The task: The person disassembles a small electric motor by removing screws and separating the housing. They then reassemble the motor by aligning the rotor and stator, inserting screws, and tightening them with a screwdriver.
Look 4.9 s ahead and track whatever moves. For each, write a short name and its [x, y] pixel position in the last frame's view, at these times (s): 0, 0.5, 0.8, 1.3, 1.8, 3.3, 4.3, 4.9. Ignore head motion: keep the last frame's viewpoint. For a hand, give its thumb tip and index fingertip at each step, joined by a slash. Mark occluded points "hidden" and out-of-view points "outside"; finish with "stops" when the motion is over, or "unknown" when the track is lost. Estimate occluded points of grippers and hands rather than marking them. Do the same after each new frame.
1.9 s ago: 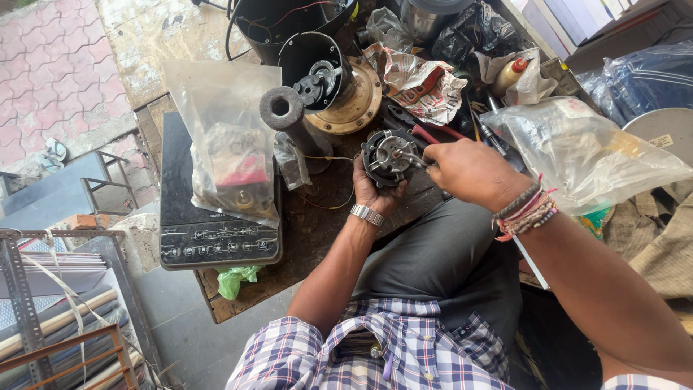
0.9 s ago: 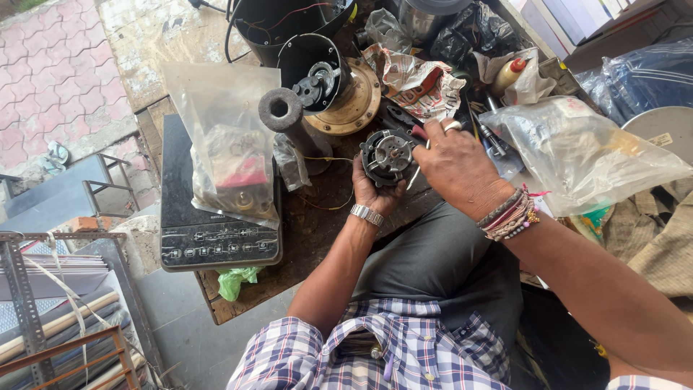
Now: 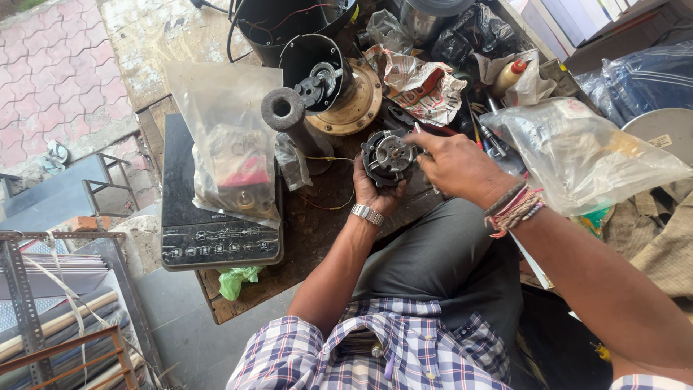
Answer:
small electric motor: [387, 157] [388, 158] [387, 157] [389, 157] [388, 157] [390, 158] [384, 133] [376, 150]
metal T-handle socket wrench: [420, 149] [416, 168] [418, 161] [418, 165] [422, 153] [426, 149] [435, 168] [417, 188]
left hand: [359, 149]/[391, 148] [361, 149]/[390, 148] [360, 150]/[391, 149] [360, 149]/[392, 149] [362, 151]/[394, 150] [362, 150]/[395, 149] [369, 122]/[381, 117] [360, 142]/[353, 127]
right hand: [421, 161]/[406, 136] [430, 158]/[436, 157] [425, 169]/[414, 136] [434, 153]/[437, 150] [435, 172]/[415, 158] [433, 172]/[415, 155] [448, 179]/[441, 158] [413, 202]/[425, 158]

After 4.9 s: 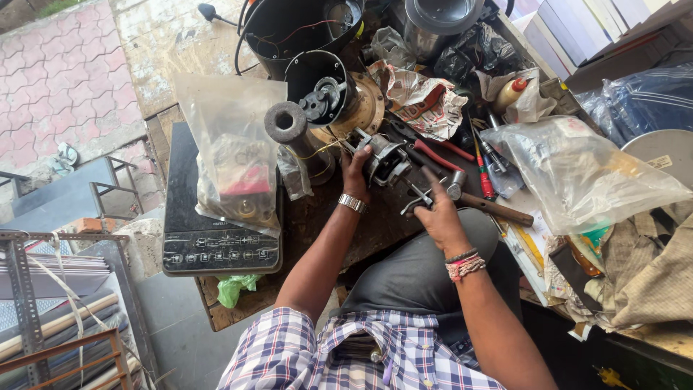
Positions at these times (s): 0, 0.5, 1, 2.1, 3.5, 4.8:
right hand: [415, 209]/[428, 167] [417, 212]/[419, 182] [420, 214]/[423, 193] [422, 195]/[440, 181] [415, 197]/[424, 181] [427, 194]/[441, 173]

